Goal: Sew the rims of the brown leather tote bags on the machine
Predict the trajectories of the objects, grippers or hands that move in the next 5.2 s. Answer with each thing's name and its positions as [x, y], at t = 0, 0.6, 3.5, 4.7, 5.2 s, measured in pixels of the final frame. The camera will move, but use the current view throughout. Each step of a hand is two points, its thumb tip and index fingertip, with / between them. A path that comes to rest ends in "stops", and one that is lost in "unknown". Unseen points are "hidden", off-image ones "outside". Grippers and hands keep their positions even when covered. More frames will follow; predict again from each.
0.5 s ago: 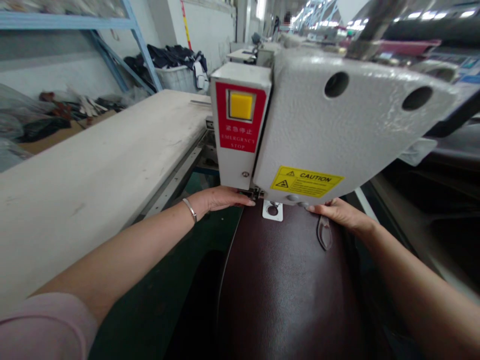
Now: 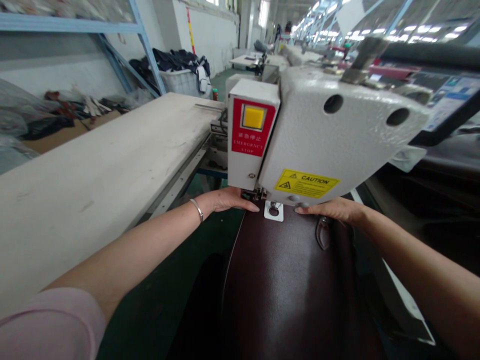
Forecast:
brown leather tote bag: [291, 285] [291, 285] outside [239, 275] [239, 275]
left hand: [256, 211]/[264, 198] [259, 207]/[267, 194] [270, 266]/[226, 256] [242, 191]/[243, 186] [245, 192]/[244, 187]
right hand: [299, 211]/[288, 204] [300, 208]/[291, 198] [393, 275]/[349, 262] [292, 214]/[288, 199] [292, 214]/[287, 200]

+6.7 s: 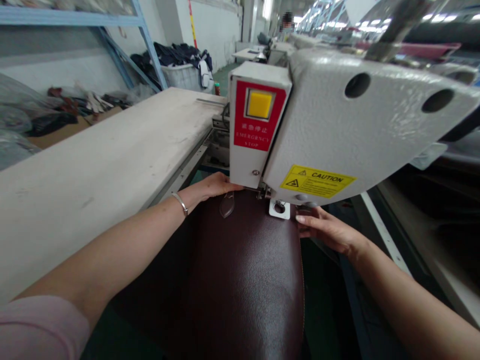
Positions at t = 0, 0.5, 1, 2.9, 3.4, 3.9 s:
right hand: [299, 218]/[292, 201] [293, 211]/[287, 203] [296, 210]/[289, 201] [287, 210]/[283, 201] [292, 212]/[287, 203] [288, 208]/[286, 200]

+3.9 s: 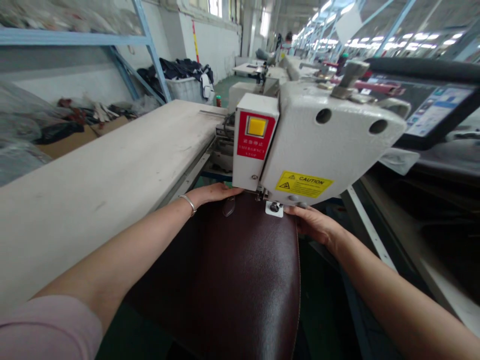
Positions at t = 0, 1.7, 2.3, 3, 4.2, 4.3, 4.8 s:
brown leather tote bag: [233, 278] [277, 350] [290, 345] [294, 282] [292, 277] [292, 277] [294, 281]
right hand: [284, 210]/[283, 203] [258, 269]/[258, 253] [312, 269]/[319, 274] [304, 211]/[316, 219] [302, 213]/[309, 218] stops

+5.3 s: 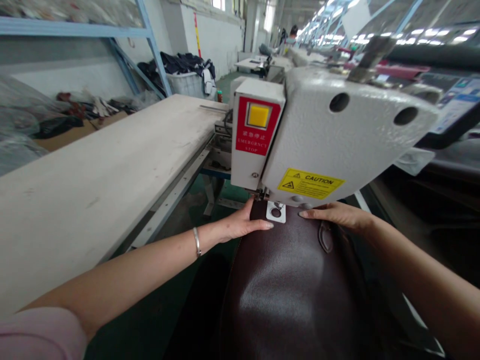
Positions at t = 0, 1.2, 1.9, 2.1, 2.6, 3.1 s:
brown leather tote bag: [294, 288] [299, 290] [294, 292] [297, 296] [303, 319] outside
left hand: [273, 226]/[268, 199] [279, 227]/[273, 201] [274, 220]/[267, 199] [274, 226]/[266, 206] [268, 251]/[266, 240] [259, 289]/[261, 283]
right hand: [305, 216]/[298, 214] [305, 216]/[300, 217] [313, 215]/[310, 211] [309, 216]/[306, 215] [332, 223]/[324, 229] [326, 253]/[324, 245]

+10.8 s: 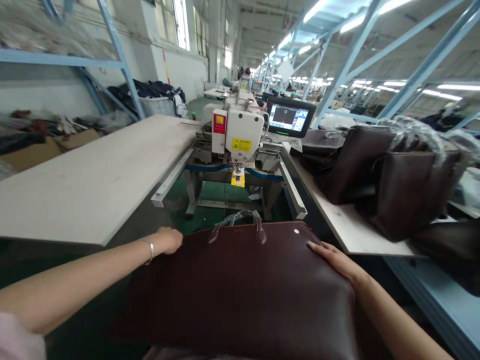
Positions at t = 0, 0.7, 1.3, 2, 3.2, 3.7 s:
brown leather tote bag: [244, 290] [226, 255] [217, 216] [220, 206] [217, 203] [218, 201]
left hand: [202, 237]/[193, 237] [234, 207]/[224, 219] [223, 179]/[209, 188] [221, 168]/[217, 173] [219, 163]/[218, 167] [219, 162]/[218, 166]
right hand: [307, 243]/[303, 243] [259, 217]/[247, 225] [248, 181]/[254, 185] [246, 172]/[246, 173] stops

